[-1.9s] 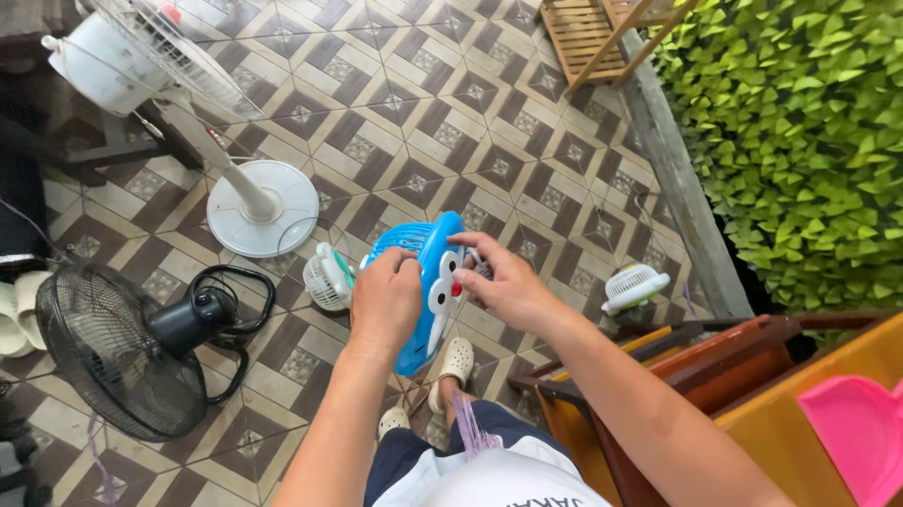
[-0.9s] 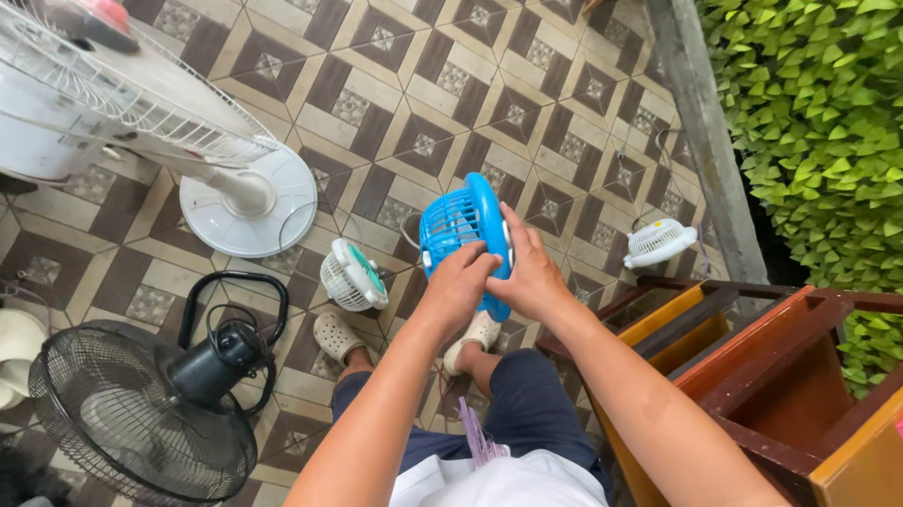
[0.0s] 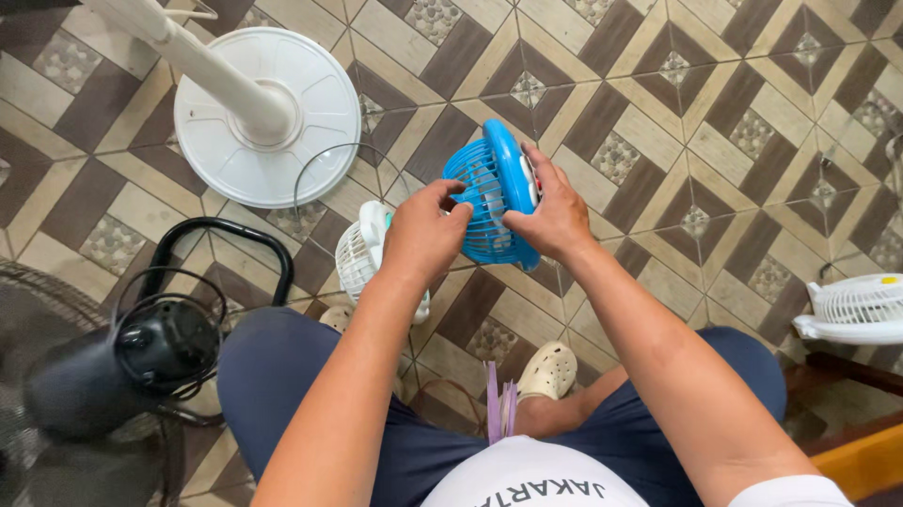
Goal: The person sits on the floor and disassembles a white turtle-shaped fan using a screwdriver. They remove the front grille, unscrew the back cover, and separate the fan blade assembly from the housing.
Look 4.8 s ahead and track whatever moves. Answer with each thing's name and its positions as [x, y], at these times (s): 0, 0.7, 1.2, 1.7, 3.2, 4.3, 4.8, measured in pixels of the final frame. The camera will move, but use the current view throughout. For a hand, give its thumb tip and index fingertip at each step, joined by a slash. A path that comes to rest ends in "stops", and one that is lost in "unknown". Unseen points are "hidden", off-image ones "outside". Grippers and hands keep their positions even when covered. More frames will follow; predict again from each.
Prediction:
blue cartoon-face fan: [491, 197] [502, 168] [532, 178] [462, 211] [401, 227] hidden hidden
small white fan with teal grille: [367, 258] [413, 247] [407, 231] [345, 271] hidden hidden hidden
white turtle-shaped fan: [858, 308] [858, 308] [858, 308] [858, 308] [858, 308] [858, 308] [806, 374]
left hand: [465, 206]/[458, 186] [420, 234]/[379, 182] [402, 214]/[376, 158] [536, 230]/[540, 170] [714, 361]/[753, 347] [758, 391]/[772, 381] [770, 428]/[792, 407]
right hand: [507, 218]/[529, 141] [509, 185]/[533, 118] [536, 202]/[571, 149] [604, 248]/[630, 208] [739, 448]/[808, 473] [722, 423]/[776, 430] [715, 410]/[773, 403]

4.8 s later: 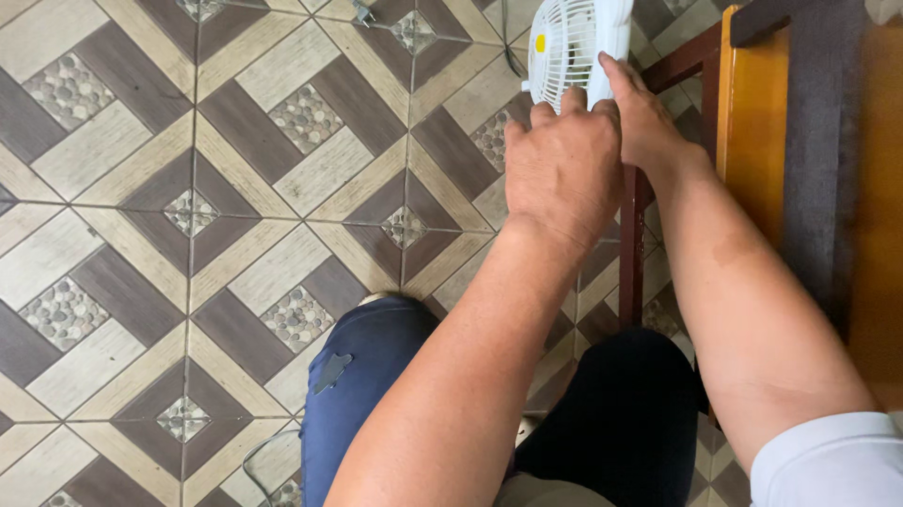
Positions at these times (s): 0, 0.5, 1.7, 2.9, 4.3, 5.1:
white turtle-shaped fan: [576, 49] [590, 62] [546, 123] hidden hidden hidden
left hand: [607, 165]/[597, 120] [603, 173]/[602, 138] [602, 184]/[608, 155] [757, 220]/outside [893, 376]/[823, 320] unknown
right hand: [585, 132]/[606, 56] [596, 133]/[627, 58] [581, 183]/[589, 171] [689, 268]/[868, 112] outside outside

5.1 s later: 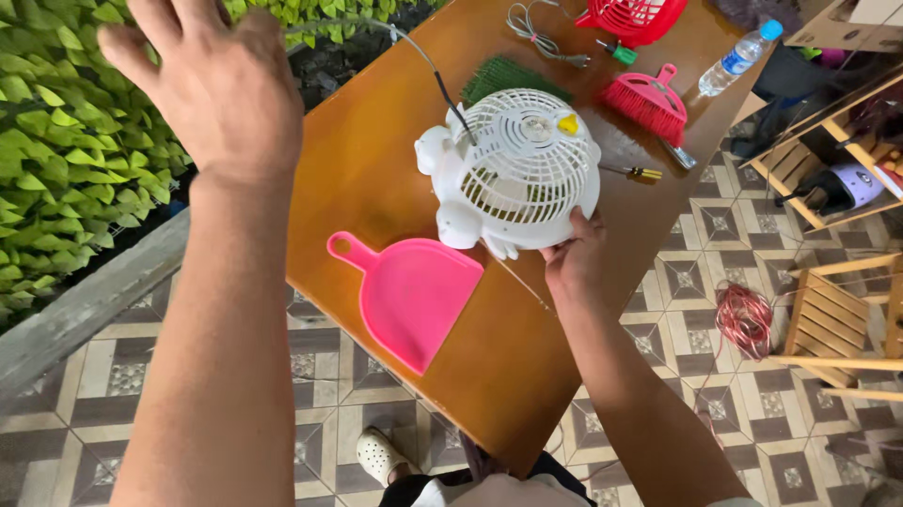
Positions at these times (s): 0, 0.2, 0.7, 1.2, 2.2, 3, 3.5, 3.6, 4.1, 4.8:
white turtle-shaped fan: [516, 169] [505, 169] [509, 151] [515, 151] [524, 166] [558, 142] [538, 149] [532, 143] [552, 154] [539, 166]
yellow and black screwdriver: [632, 172] [632, 172] [632, 172] [632, 172] hidden [673, 87] [676, 107] [668, 106] hidden hidden
left hand: [252, 49]/[250, 48] [316, 52]/[318, 62] [414, 110]/[399, 87] [536, 177]/[483, 112] [555, 172]/[493, 159] [597, 161]/[542, 116] [584, 171]/[536, 120] [584, 171]/[535, 120] [592, 174]/[539, 126] [609, 160]/[589, 123]
right hand: [578, 207]/[581, 191] [562, 205]/[568, 191] [561, 205]/[568, 190] [583, 198]/[582, 196] [580, 143]/[562, 131] [642, 118]/[631, 114] [637, 136]/[634, 133] [635, 135]/[632, 133] [619, 147]/[612, 137] [614, 144]/[594, 110]

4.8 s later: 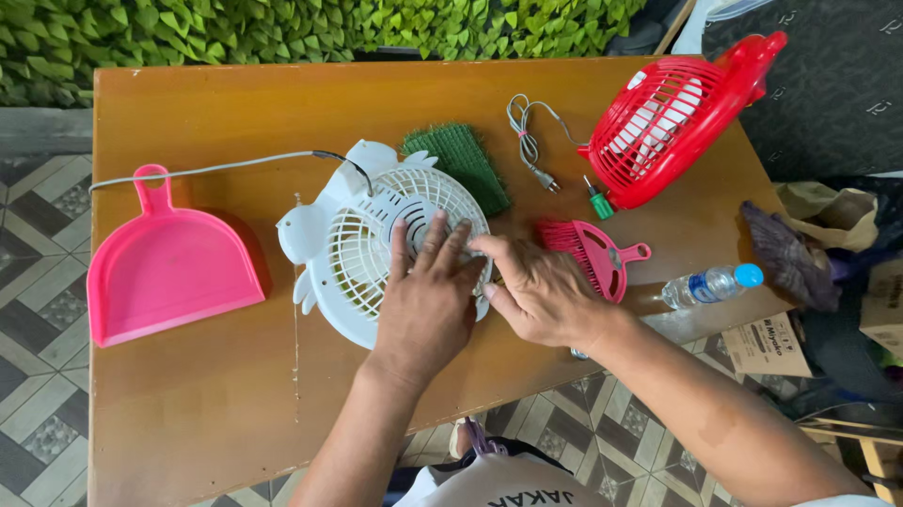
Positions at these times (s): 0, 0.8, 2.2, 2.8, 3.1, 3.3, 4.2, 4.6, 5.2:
left hand: [475, 298]/[476, 249] [492, 304]/[490, 289] [496, 299]/[491, 291] [499, 303]/[491, 285] [497, 300]/[490, 289] [499, 304]/[492, 290] [503, 307]/[494, 295] [500, 304]/[489, 292] [496, 306]/[485, 293]
right hand: [489, 287]/[477, 239] [507, 300]/[506, 288] [515, 305]/[502, 288] [500, 294]/[509, 276] [501, 285]/[508, 271] [504, 293]/[490, 274] [497, 304]/[508, 286] [509, 300]/[514, 287] [508, 313]/[509, 300]

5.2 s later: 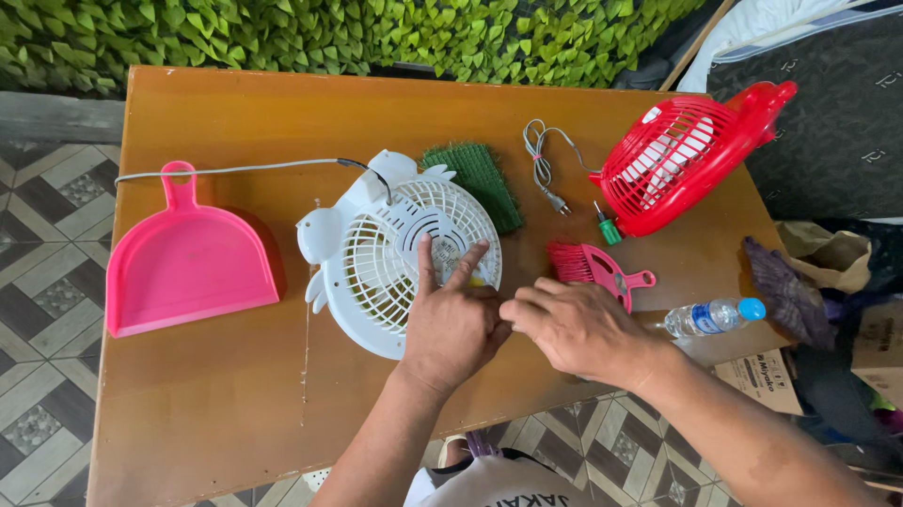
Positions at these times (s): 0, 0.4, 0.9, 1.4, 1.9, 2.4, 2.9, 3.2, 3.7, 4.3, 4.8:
yellow and black screwdriver: [505, 317] [516, 312] [518, 308] [512, 314] [514, 315] [519, 310] [518, 304] [518, 299] [520, 304] [597, 268] [548, 275]
left hand: [512, 324]/[502, 310] [517, 317]/[509, 308] [521, 321]/[510, 309] [519, 324]/[510, 304] [515, 324]/[502, 306] [485, 307]/[501, 236] [485, 306]/[500, 235] [487, 305]/[503, 236] [489, 288]/[502, 224] [488, 281]/[464, 195] [499, 296]/[492, 211]
right hand: [524, 332]/[526, 319] [525, 320]/[531, 303] [530, 318]/[526, 306] [518, 319]/[531, 306] [517, 327]/[520, 311] [528, 319]/[511, 290] [527, 308]/[509, 290] [529, 305]/[509, 280] [519, 317]/[513, 286] [602, 259]/[600, 257] [549, 273]/[552, 272]

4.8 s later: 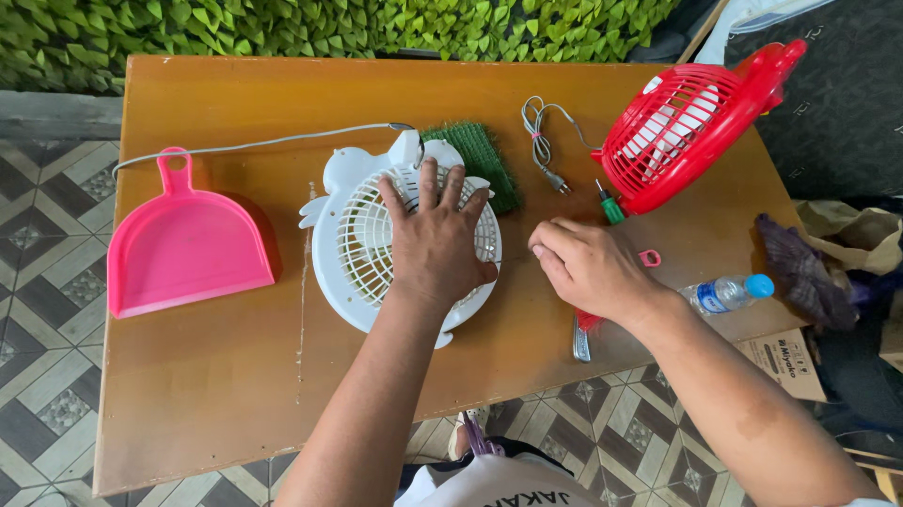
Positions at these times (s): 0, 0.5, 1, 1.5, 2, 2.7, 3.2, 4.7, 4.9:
yellow and black screwdriver: [536, 251] [539, 243] [535, 245] [516, 254] [520, 251] [521, 253] [518, 254] [510, 249] [512, 248]
right hand: [537, 248]/[540, 247] [541, 240]/[544, 239] [537, 242]/[540, 242] [519, 256]/[519, 231] [527, 250]/[504, 218] [524, 253]/[492, 205] [522, 256]/[480, 218] [516, 252]/[479, 215] [523, 246]/[481, 214]

